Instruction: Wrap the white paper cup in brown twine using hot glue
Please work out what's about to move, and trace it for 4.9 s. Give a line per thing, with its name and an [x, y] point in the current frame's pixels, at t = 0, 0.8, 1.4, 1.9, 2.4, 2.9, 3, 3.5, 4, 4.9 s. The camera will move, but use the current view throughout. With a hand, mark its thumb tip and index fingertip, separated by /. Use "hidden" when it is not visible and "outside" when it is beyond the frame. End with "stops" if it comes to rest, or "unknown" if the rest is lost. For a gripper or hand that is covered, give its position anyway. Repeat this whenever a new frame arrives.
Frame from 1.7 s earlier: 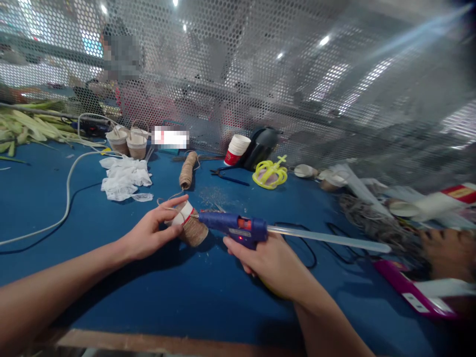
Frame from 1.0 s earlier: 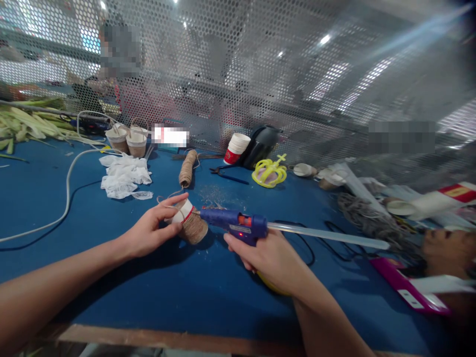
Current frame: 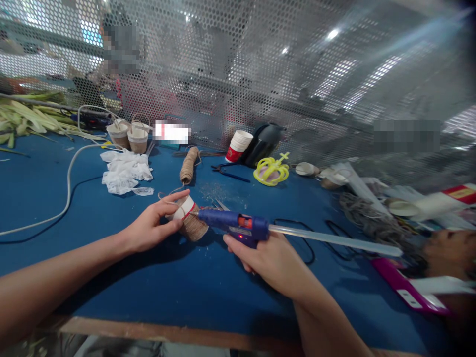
twine-wrapped white paper cup: [192, 220] [192, 220] [193, 220] [192, 220] [192, 220] [192, 219] [191, 219] [192, 219] [193, 228] [195, 238]
blue hot glue gun: [237, 224] [239, 215] [240, 216] [237, 226] [239, 215] [247, 194] [248, 186] [233, 189] [238, 193] [238, 193]
left hand: [186, 220]/[190, 227] [185, 221]/[184, 230] [186, 222]/[183, 231] [188, 221]/[185, 229] [184, 222]/[181, 231] [184, 222]/[180, 231] [183, 222]/[181, 231] [183, 224]/[179, 233] [188, 226]/[192, 228] [191, 233]/[203, 223]
right hand: [226, 237]/[239, 257] [227, 226]/[236, 245] [227, 229]/[238, 247] [225, 236]/[236, 255] [227, 227]/[237, 244] [234, 204]/[239, 211] [239, 193]/[241, 202] [230, 186]/[234, 190] [180, 208]/[180, 211] [215, 208]/[212, 211]

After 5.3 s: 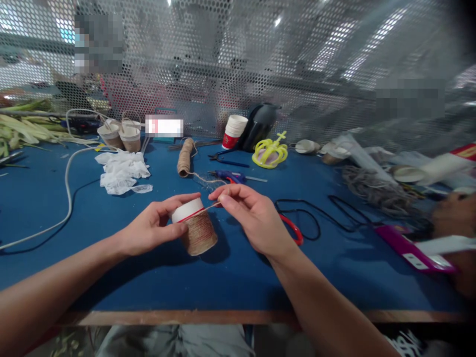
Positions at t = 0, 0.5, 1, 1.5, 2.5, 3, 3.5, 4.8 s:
twine-wrapped white paper cup: [196, 227] [195, 228] [198, 229] [199, 230] [199, 228] [199, 228] [193, 226] [209, 223]
left hand: [192, 225]/[203, 209] [193, 226]/[204, 212] [189, 230]/[206, 211] [190, 234]/[207, 220] [197, 233]/[198, 230] [198, 234]/[198, 230] [193, 231]/[198, 231] [194, 235]/[198, 235]
right hand: [221, 196]/[217, 200] [218, 196]/[215, 199] [210, 201]/[209, 205] [208, 201]/[211, 213] [205, 206]/[203, 209] [205, 206]/[202, 208] [198, 216]/[196, 219] [209, 162]/[203, 170]

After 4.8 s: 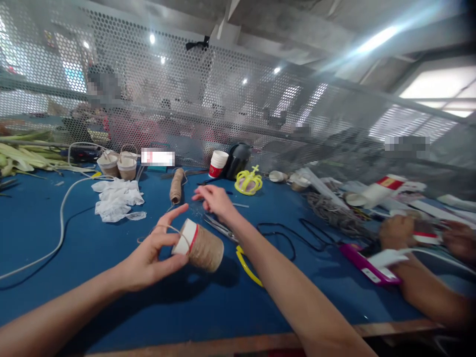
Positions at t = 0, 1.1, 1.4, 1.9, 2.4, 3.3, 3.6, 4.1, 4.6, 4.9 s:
twine-wrapped white paper cup: [200, 246] [189, 240] stops
blue hot glue gun: [219, 204] [228, 229] [226, 233] [226, 237] [224, 244] [228, 234] [228, 232] [228, 233] [229, 237] [230, 239]
left hand: [188, 257]/[190, 258] [183, 245]/[185, 243] [184, 246]/[186, 243] [183, 245]/[187, 242] [182, 246]/[186, 240] [182, 249]/[186, 246] stops
right hand: [198, 190]/[192, 197] [220, 241]/[232, 254] [220, 244]/[222, 252] [219, 252]/[220, 258] [218, 252]/[222, 260] [220, 246]/[235, 261] [220, 245]/[231, 258] [220, 245]/[234, 260] [222, 248]/[236, 264] [222, 251]/[231, 263]

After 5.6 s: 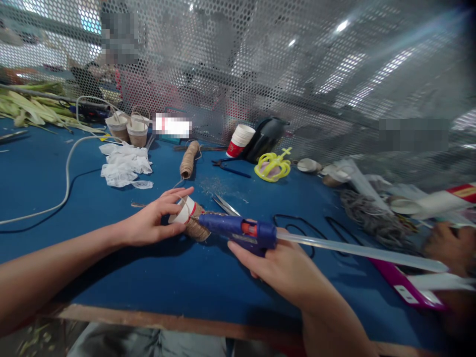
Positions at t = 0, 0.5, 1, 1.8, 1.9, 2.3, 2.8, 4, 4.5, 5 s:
twine-wrapped white paper cup: [193, 219] [193, 219] [195, 221] [195, 220] [194, 220] [195, 221] [196, 220] [195, 227] [200, 227] [204, 233]
blue hot glue gun: [241, 229] [242, 229] [244, 220] [243, 223] [242, 226] [244, 225] [241, 209] [239, 187] stops
left hand: [186, 226]/[193, 221] [186, 227]/[193, 222] [187, 228]/[192, 225] [187, 227]/[194, 223] [187, 226]/[193, 222] [187, 227]/[193, 223] [187, 227]/[190, 225] [187, 229]/[192, 225] [189, 232]/[197, 227] [190, 240]/[194, 241]
right hand: [232, 241]/[236, 254] [232, 240]/[233, 249] [234, 233]/[242, 248] [232, 236]/[245, 255] [231, 239]/[241, 255] [233, 237]/[236, 249] [228, 222]/[238, 235] [173, 206]/[179, 208] [204, 197]/[206, 202] [203, 203]/[205, 207]

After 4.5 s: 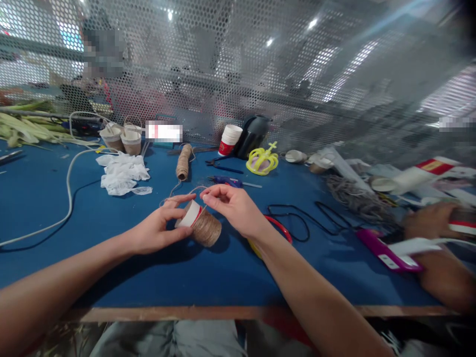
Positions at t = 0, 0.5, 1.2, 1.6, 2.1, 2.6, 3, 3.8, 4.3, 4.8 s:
twine-wrapped white paper cup: [202, 224] [205, 229] [208, 221] [215, 209] [215, 209] [210, 216] [203, 221] [200, 222] [197, 217] [203, 221]
left hand: [192, 230]/[199, 224] [194, 236]/[197, 237] [187, 211]/[186, 210] [130, 225]/[123, 223] [82, 245]/[82, 261] unknown
right hand: [202, 196]/[205, 201] [202, 202]/[204, 205] [210, 193]/[213, 204] [221, 183]/[222, 193] [222, 183]/[222, 193] [217, 188]/[218, 199] [205, 204]/[208, 208] [205, 203]/[210, 207] [211, 215]/[220, 218] unknown

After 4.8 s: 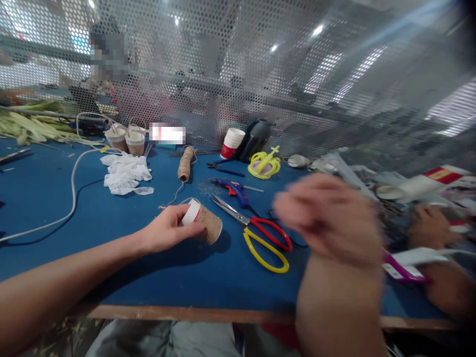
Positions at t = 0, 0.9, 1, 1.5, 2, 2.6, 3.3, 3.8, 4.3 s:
twine-wrapped white paper cup: [203, 222] [195, 220] stops
blue hot glue gun: [234, 187] [245, 176] [246, 183] [237, 208] [234, 211] [236, 211] [236, 212] [239, 205] [240, 208]
left hand: [209, 225]/[209, 224] [194, 229]/[198, 226] [192, 231]/[196, 226] [191, 227]/[195, 222] [193, 223]/[195, 216] [192, 224]/[195, 217] [192, 225]/[197, 217] [190, 226]/[193, 220] [189, 226]/[192, 220]

